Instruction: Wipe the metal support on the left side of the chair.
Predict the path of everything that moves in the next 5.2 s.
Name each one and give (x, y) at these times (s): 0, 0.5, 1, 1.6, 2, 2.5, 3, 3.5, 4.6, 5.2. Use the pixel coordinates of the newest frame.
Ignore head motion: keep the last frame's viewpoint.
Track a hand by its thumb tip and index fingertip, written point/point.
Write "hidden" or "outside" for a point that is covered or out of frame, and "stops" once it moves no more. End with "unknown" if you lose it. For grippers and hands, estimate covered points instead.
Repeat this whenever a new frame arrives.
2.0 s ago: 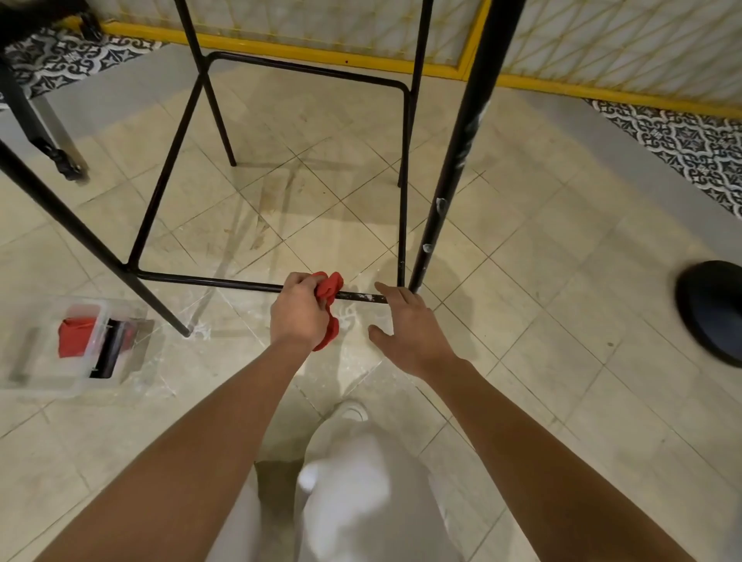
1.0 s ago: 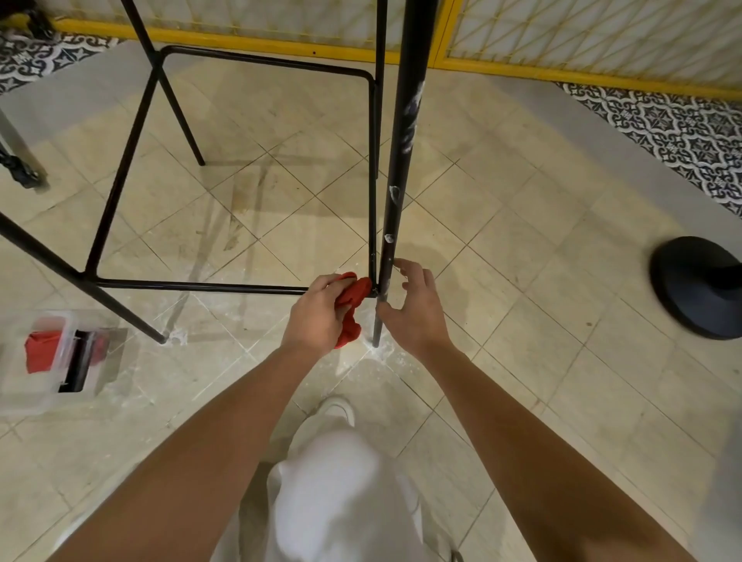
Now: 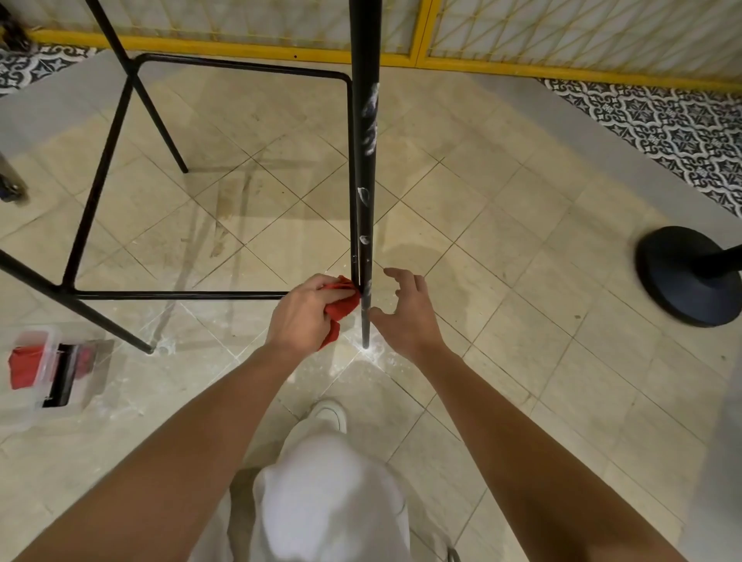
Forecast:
red cleaning cloth: (341, 305) (350, 303) (351, 306) (338, 303) (339, 295) (354, 228) (358, 241) (354, 266) (312, 288) (302, 290)
left hand: (325, 303)/(353, 285) (338, 313)/(352, 283) (339, 318)/(358, 296) (323, 300)/(352, 286) (324, 292)/(350, 277) (352, 230)/(359, 214) (360, 247)/(368, 245) (346, 270)/(365, 260) (309, 332)/(345, 314) (310, 327)/(333, 323)
right hand: (369, 307)/(387, 266) (373, 304)/(389, 266) (376, 302)/(392, 266) (366, 305)/(385, 261) (362, 297)/(384, 253) (345, 311)/(384, 252) (346, 309)/(384, 247) (344, 308)/(382, 249) (344, 324)/(388, 255) (341, 326)/(386, 260)

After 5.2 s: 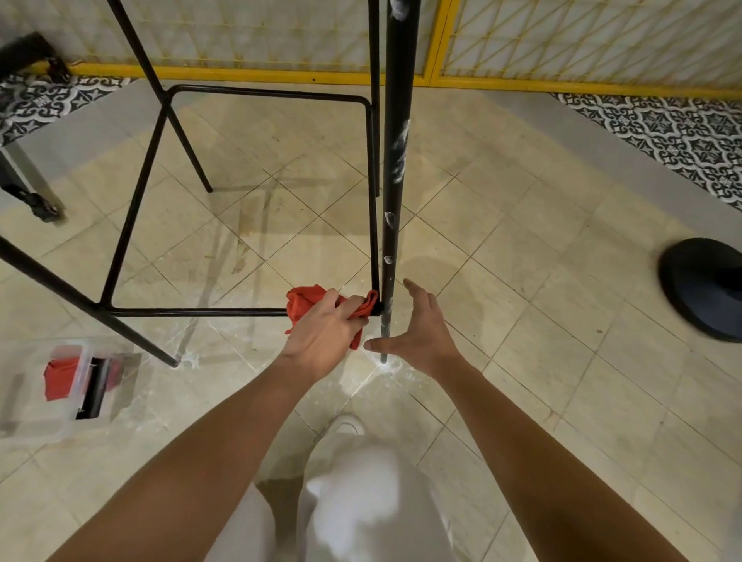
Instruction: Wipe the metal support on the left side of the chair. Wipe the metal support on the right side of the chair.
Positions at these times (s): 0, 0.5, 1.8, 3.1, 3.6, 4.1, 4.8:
red cleaning cloth: (325, 307) (309, 307) hidden hidden hidden hidden hidden
left hand: (332, 344)/(355, 340) (324, 320)/(354, 303) unknown

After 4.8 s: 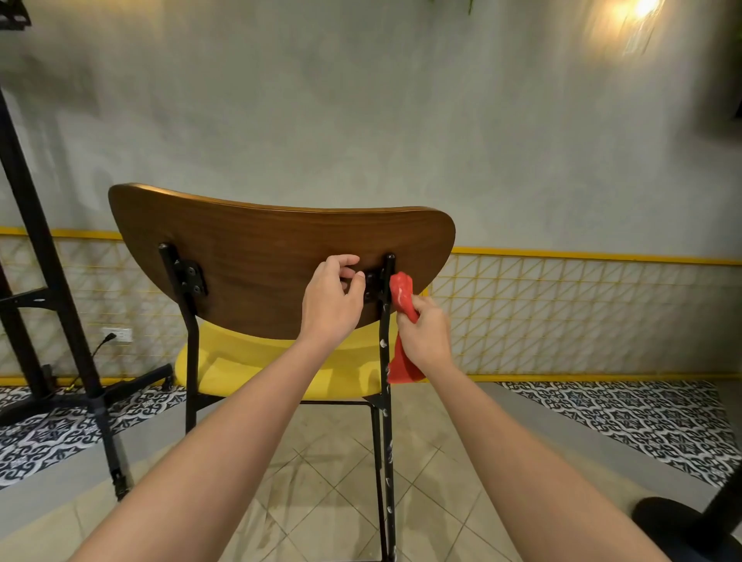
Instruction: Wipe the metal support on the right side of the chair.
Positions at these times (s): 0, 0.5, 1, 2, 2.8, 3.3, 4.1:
red cleaning cloth: (403, 313) (404, 310) (386, 294) (402, 307) (400, 327) (393, 327) (385, 351)
left hand: (358, 269)/(356, 256) (362, 273)/(359, 258) (361, 277)/(360, 264) (364, 295)/(358, 272) (363, 312)/(351, 298) (376, 342)/(366, 326) (372, 358)/(361, 333)
right hand: (403, 314)/(395, 311) (402, 309)/(397, 311) (398, 322)/(382, 286) (406, 315)/(406, 282) (398, 325)/(395, 305) (405, 350)/(393, 313) (403, 376)/(383, 342)

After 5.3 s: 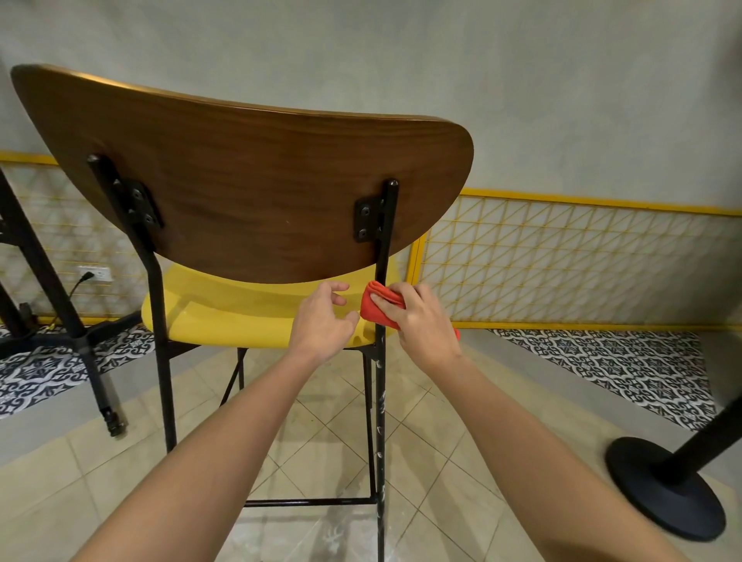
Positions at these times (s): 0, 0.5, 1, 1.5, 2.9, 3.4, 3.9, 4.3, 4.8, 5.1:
red cleaning cloth: (380, 305) (397, 315) (397, 316) (397, 318) (377, 294) (378, 272) (393, 293) (392, 343) (390, 358) (402, 351)
left hand: (357, 307)/(345, 281) (359, 304)/(350, 279) (361, 304)/(353, 280) (365, 311)/(360, 291) (360, 326)/(352, 301) (361, 327)/(353, 301) (359, 325)/(354, 300) (360, 325)/(357, 299) (363, 337)/(358, 305) (361, 337)/(357, 305)
right hand: (401, 329)/(379, 293) (382, 293)/(386, 285) (391, 279)/(385, 275) (388, 298)/(396, 285) (375, 314)/(372, 290) (379, 288)/(376, 266) (389, 300)/(387, 284) (388, 353)/(380, 339) (384, 366)/(381, 351) (391, 345)/(391, 330)

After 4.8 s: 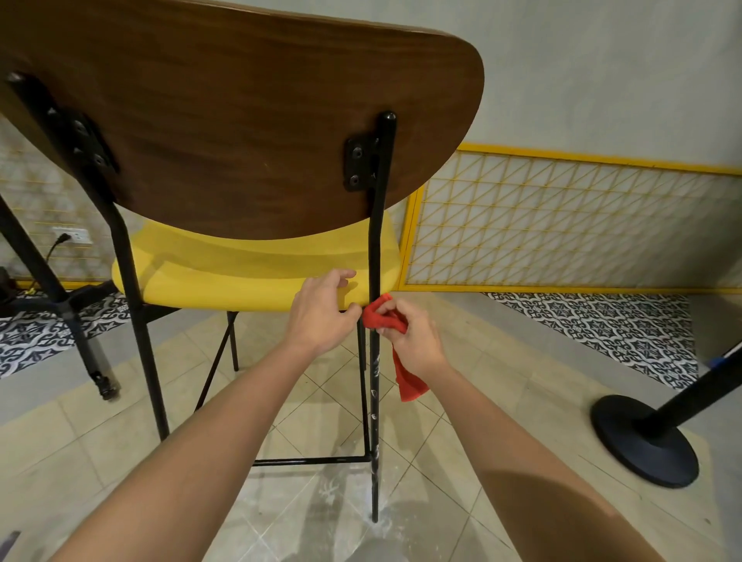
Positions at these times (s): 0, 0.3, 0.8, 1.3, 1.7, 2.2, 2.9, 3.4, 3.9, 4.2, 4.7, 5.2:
red cleaning cloth: (385, 321) (398, 314) (403, 349) (409, 357) (372, 306) (368, 336) (367, 340) (370, 345) (387, 347) (384, 345) (371, 357) (374, 363)
left hand: (356, 299)/(350, 264) (354, 299)/(350, 265) (353, 299)/(351, 270) (362, 307)/(357, 275) (350, 318)/(350, 293) (345, 341)/(346, 318) (343, 343)/(343, 321) (347, 343)/(346, 322) (347, 343)/(346, 323) (349, 345)/(348, 324) (350, 350)/(348, 329) (345, 349)/(343, 330)
right hand: (378, 330)/(376, 314) (387, 307)/(387, 291) (388, 321)/(387, 309) (390, 333)/(390, 320) (377, 324)/(368, 304) (379, 354)/(367, 336) (377, 360)/(367, 342) (382, 361)/(369, 344) (379, 341)/(384, 325) (380, 351)/(380, 336) (377, 371)/(369, 355) (380, 374)/(375, 358)

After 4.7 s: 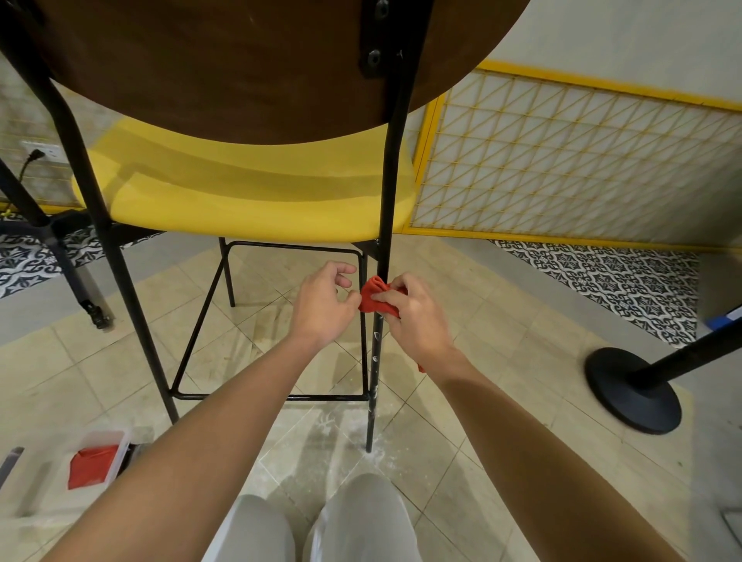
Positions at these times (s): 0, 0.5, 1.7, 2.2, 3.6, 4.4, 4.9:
red cleaning cloth: (377, 297) (380, 303) (388, 325) (393, 334) (379, 306) (394, 344) (389, 351)
left hand: (355, 288)/(353, 265) (349, 287)/(347, 265) (356, 296)/(355, 277) (358, 306)/(356, 287) (354, 309)/(350, 292) (354, 313)/(354, 297) (356, 323)/(355, 309)
right hand: (383, 312)/(375, 294) (386, 315)/(381, 299) (393, 296)/(390, 281) (396, 306)/(392, 297) (387, 316)/(379, 303) (391, 321)/(386, 318) (388, 321)/(384, 319)

